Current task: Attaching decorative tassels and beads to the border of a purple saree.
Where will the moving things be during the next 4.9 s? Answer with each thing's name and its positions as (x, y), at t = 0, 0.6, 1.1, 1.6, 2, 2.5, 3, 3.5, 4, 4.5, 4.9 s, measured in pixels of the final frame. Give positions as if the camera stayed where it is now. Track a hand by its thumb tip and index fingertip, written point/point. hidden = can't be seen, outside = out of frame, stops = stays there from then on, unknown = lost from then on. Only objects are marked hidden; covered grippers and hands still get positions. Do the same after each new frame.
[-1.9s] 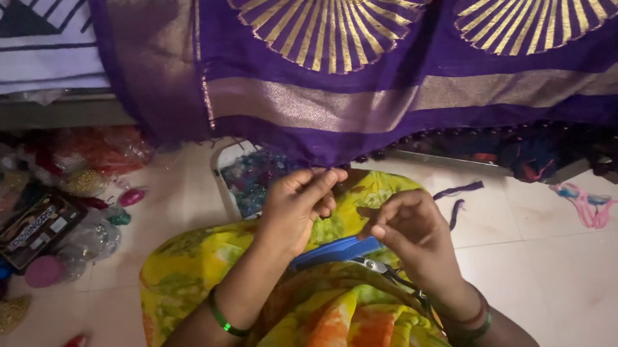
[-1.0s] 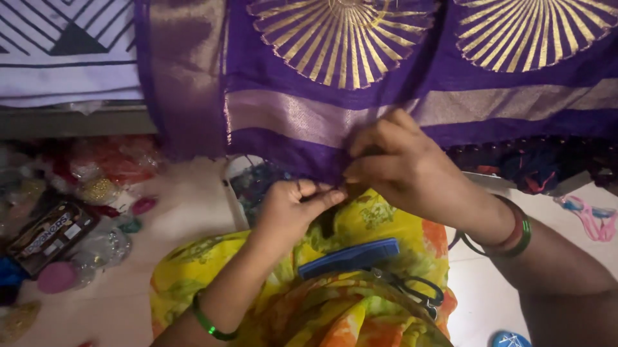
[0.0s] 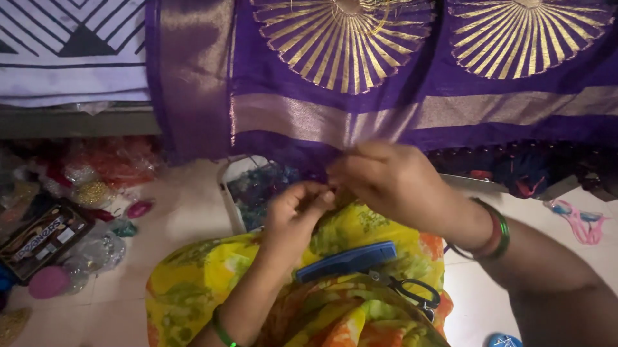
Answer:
purple saree with gold border: (374, 88) (372, 86) (373, 87) (380, 87) (387, 87) (373, 87) (368, 87) (368, 87) (366, 87) stops
left hand: (330, 197)/(331, 194) (324, 196)/(317, 189) (330, 196)/(331, 190) (337, 197)/(336, 187) (320, 194)/(317, 193) (337, 197)/(334, 193) (321, 185)/(323, 187) (328, 187)/(322, 185) (335, 183)/(338, 171) (339, 199)/(336, 195) (347, 204)/(344, 198)
right hand: (336, 179)/(333, 169) (358, 200)/(335, 190) (341, 192)/(334, 178) (378, 211)/(351, 196) (330, 179)/(320, 168) (355, 189)/(357, 187) (352, 187)/(348, 187) (350, 189)/(348, 190) (350, 188)/(347, 186) (350, 188)/(351, 181) (353, 191)/(357, 184)

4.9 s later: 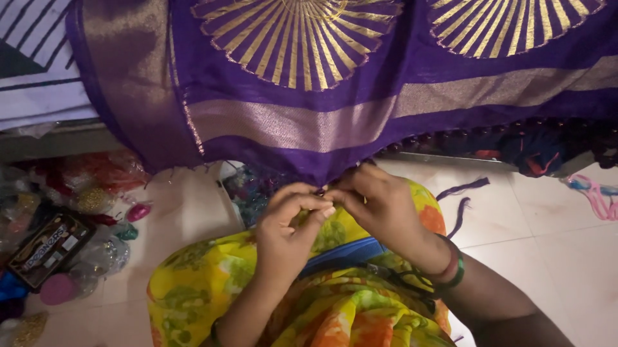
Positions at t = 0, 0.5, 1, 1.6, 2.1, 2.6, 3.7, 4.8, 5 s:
purple thread bundle with needle: (321, 196) hidden hidden (329, 204) (326, 207) (323, 210) hidden (314, 214) (318, 211)
left hand: (327, 209)/(323, 203) (328, 209)/(326, 206) (324, 210)/(318, 208) (325, 220)/(325, 218) (320, 209)/(336, 192) (302, 204)/(309, 193) (329, 206)/(328, 199) (322, 209)/(316, 201) (326, 209)/(320, 203)
right hand: (333, 194)/(337, 186) (354, 198)/(339, 186) (334, 209)/(324, 200) (351, 181)/(345, 180) (342, 207)/(336, 204) (343, 205)/(340, 194) (344, 214)/(339, 205) (336, 203)/(324, 190) (349, 207)/(342, 199)

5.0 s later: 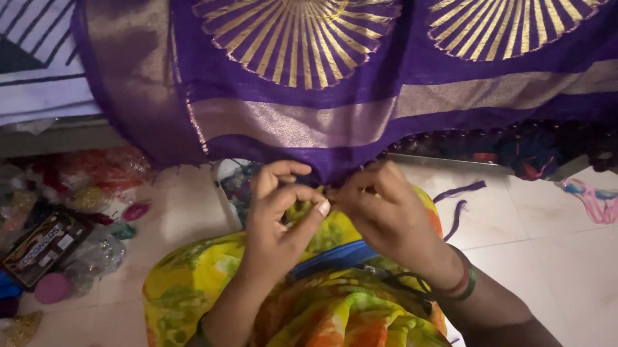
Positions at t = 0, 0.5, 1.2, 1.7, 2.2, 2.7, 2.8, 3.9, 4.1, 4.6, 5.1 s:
purple saree with gold border: (336, 83) (338, 81) (345, 80) (341, 76) (339, 72) (346, 77) (348, 76) (345, 71) stops
black-handled scissors: (390, 278) (390, 278) (390, 278) (397, 279) (438, 292) (406, 239) (406, 239) (407, 197) (401, 194) (406, 211) (399, 274)
purple thread bundle with needle: (316, 209) (324, 203) (334, 197) (336, 187) (334, 191) (324, 208) (323, 209) (319, 206) (318, 206) (310, 208) (321, 203)
left hand: (324, 206)/(319, 201) (332, 208)/(329, 203) (325, 212)/(321, 211) (332, 195)/(325, 193) (322, 178)/(316, 179) (312, 195)/(309, 198) (312, 195)/(309, 199) (319, 186)/(325, 180) (320, 186)/(323, 184) (311, 185)/(316, 183) (326, 198)/(334, 196)
right hand: (347, 205)/(340, 196) (341, 215)/(343, 198) (348, 214)/(349, 209) (410, 297)/(404, 278) (454, 312)/(439, 297) (439, 285)/(430, 273) (432, 281)/(430, 271) (426, 244)/(429, 200) (418, 241)/(421, 195) (428, 247)/(425, 225) (414, 282)/(393, 265)

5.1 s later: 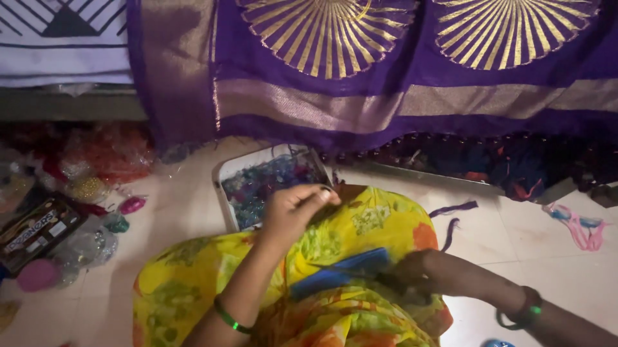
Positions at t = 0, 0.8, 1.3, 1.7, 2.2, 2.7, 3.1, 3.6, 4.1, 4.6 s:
purple saree with gold border: (351, 75) (354, 78) (340, 77) (342, 81) (335, 80) (339, 80) (339, 79) (335, 84) stops
black-handled scissors: (391, 280) (369, 280) (369, 280) (369, 280) (369, 280) (369, 280) (369, 280) (369, 280) (366, 276) (422, 293)
purple thread bundle with needle: (321, 200) (343, 181) (403, 183) (414, 187) (390, 195) (380, 193) (379, 194) (414, 205) (402, 220) (402, 220)
left hand: (326, 195)/(334, 194) (320, 173)/(309, 153) (319, 172)/(324, 174) (320, 178)/(320, 181) (286, 151)/(305, 158) (287, 154)/(305, 167) (289, 153)/(314, 164) (333, 175)/(339, 177) (344, 178)/(345, 175) (341, 181)/(338, 180)
right hand: (405, 288)/(385, 270) (369, 178)/(366, 166) (433, 182)/(437, 172) (434, 182)/(460, 170) (420, 187)/(424, 184) (412, 189)/(415, 184) (409, 191)/(412, 186) (449, 198)/(448, 189) (377, 295)/(376, 275) (448, 325)/(425, 303)

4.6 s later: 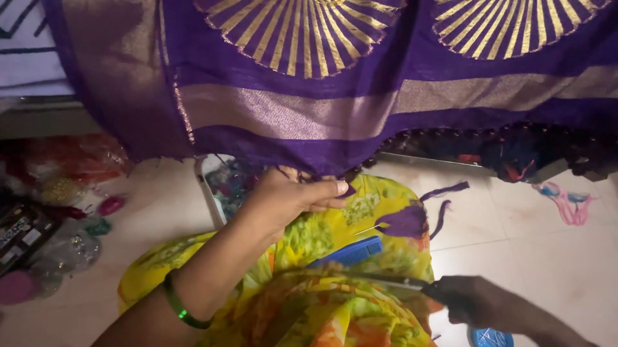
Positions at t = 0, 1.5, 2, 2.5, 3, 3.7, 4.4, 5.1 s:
purple saree with gold border: (326, 79) (329, 77) (322, 79) (318, 79) (325, 82) (329, 88) (317, 81) (317, 89)
black-handled scissors: (423, 286) (452, 222) (454, 224) (413, 272) (395, 288) stops
purple thread bundle with needle: (404, 223) (404, 223) (404, 223) (404, 223) (412, 212) (413, 206) (342, 213) (355, 216)
left hand: (340, 187)/(336, 185) (344, 187)/(341, 183) (345, 186)/(347, 183) (346, 176)/(344, 169) (318, 156)/(334, 175) (249, 199)/(256, 204) (329, 245)/(310, 250) (276, 164)/(275, 186)
right hand: (450, 316)/(426, 295) (470, 274)/(483, 254) (480, 273)/(480, 249) (437, 305)/(426, 279) (369, 260)/(371, 227) (396, 237)/(394, 238) (373, 194)/(373, 191) (418, 193)/(427, 187)

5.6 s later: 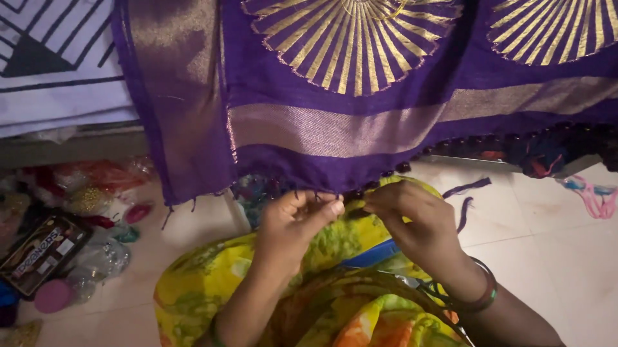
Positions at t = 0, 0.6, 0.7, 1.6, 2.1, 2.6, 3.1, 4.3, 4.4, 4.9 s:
purple saree with gold border: (365, 94) (358, 96) (358, 97) (368, 89) (385, 79) (374, 86) (368, 89) (377, 85) (371, 84) (366, 84)
purple thread bundle with needle: (359, 200) (346, 198) (345, 198) (329, 218) (351, 228) (407, 165) (425, 182) (346, 217) (338, 217) (339, 217)
left hand: (336, 209)/(334, 201) (335, 216)/(334, 210) (334, 215)/(334, 210) (337, 200)/(343, 183) (366, 199)/(382, 203) (349, 203)/(349, 226) (340, 213)/(345, 212) (313, 189)/(316, 175) (332, 193)/(337, 192) (334, 187)/(338, 184)
right hand: (376, 206)/(373, 198) (364, 202)/(354, 193) (364, 202)/(351, 190) (376, 207)/(378, 202) (396, 209)/(393, 214) (474, 132)/(489, 135) (580, 110)/(586, 112) (344, 194)/(335, 203) (342, 197)/(333, 205) (366, 269)/(353, 255)

